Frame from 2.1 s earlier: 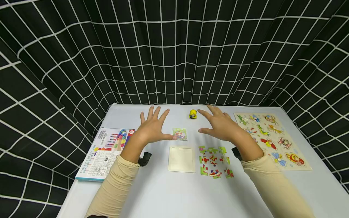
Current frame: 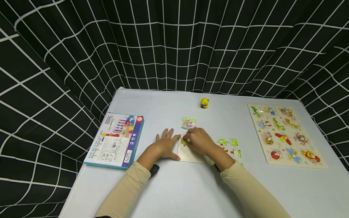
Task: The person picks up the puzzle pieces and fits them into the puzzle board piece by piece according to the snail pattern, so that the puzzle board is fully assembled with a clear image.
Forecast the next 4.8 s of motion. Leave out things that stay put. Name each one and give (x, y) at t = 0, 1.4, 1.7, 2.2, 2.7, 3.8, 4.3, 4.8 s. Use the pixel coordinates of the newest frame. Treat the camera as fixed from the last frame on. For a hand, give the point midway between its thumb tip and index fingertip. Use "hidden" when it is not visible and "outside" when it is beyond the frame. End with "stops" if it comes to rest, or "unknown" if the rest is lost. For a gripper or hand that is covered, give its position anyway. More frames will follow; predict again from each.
green edge puzzle piece: hidden (222, 143) (222, 143) (197, 141) (191, 141) stops
right hand: (188, 142) (229, 144) (229, 143) (204, 141) (196, 144) (197, 143) (207, 142) (240, 143)

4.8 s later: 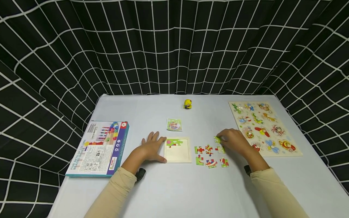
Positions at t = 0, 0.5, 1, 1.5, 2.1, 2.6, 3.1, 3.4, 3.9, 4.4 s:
green corner puzzle piece with white spots: (218, 140) (217, 140) (188, 142) (184, 143) stops
red and green edge puzzle piece: (200, 150) (200, 150) (200, 150) hidden hidden (200, 150) (191, 149) (176, 150) (170, 148) (170, 148)
right hand: (223, 140) (221, 139) (192, 141) (188, 144) (192, 143) (202, 150) (195, 150) (179, 150) (174, 149) (174, 149)

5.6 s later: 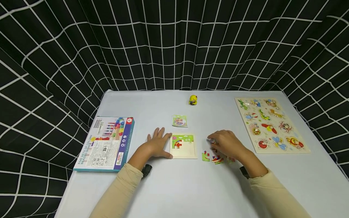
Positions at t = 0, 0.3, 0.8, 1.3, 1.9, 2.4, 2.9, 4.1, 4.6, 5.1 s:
red patterned center puzzle piece: (214, 147) (215, 148) (214, 146) (189, 145) (184, 145) stops
green, white and red edge puzzle piece: (226, 146) (226, 146) (226, 146) (226, 146) (226, 146) (226, 146) hidden (204, 144) (190, 145) (190, 144)
right hand: (212, 143) (219, 146) (218, 146) (194, 145) (187, 146) (188, 147) (221, 144) (209, 144) (196, 147) (195, 147)

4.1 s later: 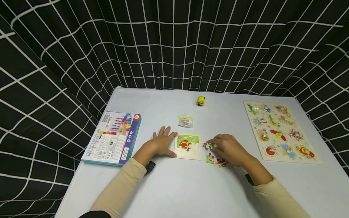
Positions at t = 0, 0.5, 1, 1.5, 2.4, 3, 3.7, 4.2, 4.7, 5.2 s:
green, white and red edge puzzle piece: (209, 146) (194, 146) stops
lime green corner puzzle piece: (210, 159) (210, 159) (210, 159) (210, 159) (209, 159) (190, 152) (180, 152) stops
right hand: (214, 147) (200, 149) (199, 148) (206, 150) (214, 160) (197, 154) (184, 153) (186, 155) (215, 158) (226, 164)

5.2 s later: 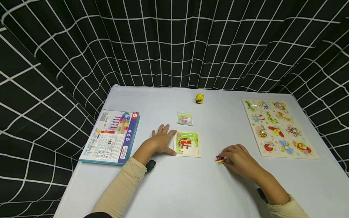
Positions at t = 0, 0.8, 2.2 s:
red and white striped puzzle piece: (221, 160) (192, 152) (187, 151)
right hand: (225, 162) (198, 154) (198, 154)

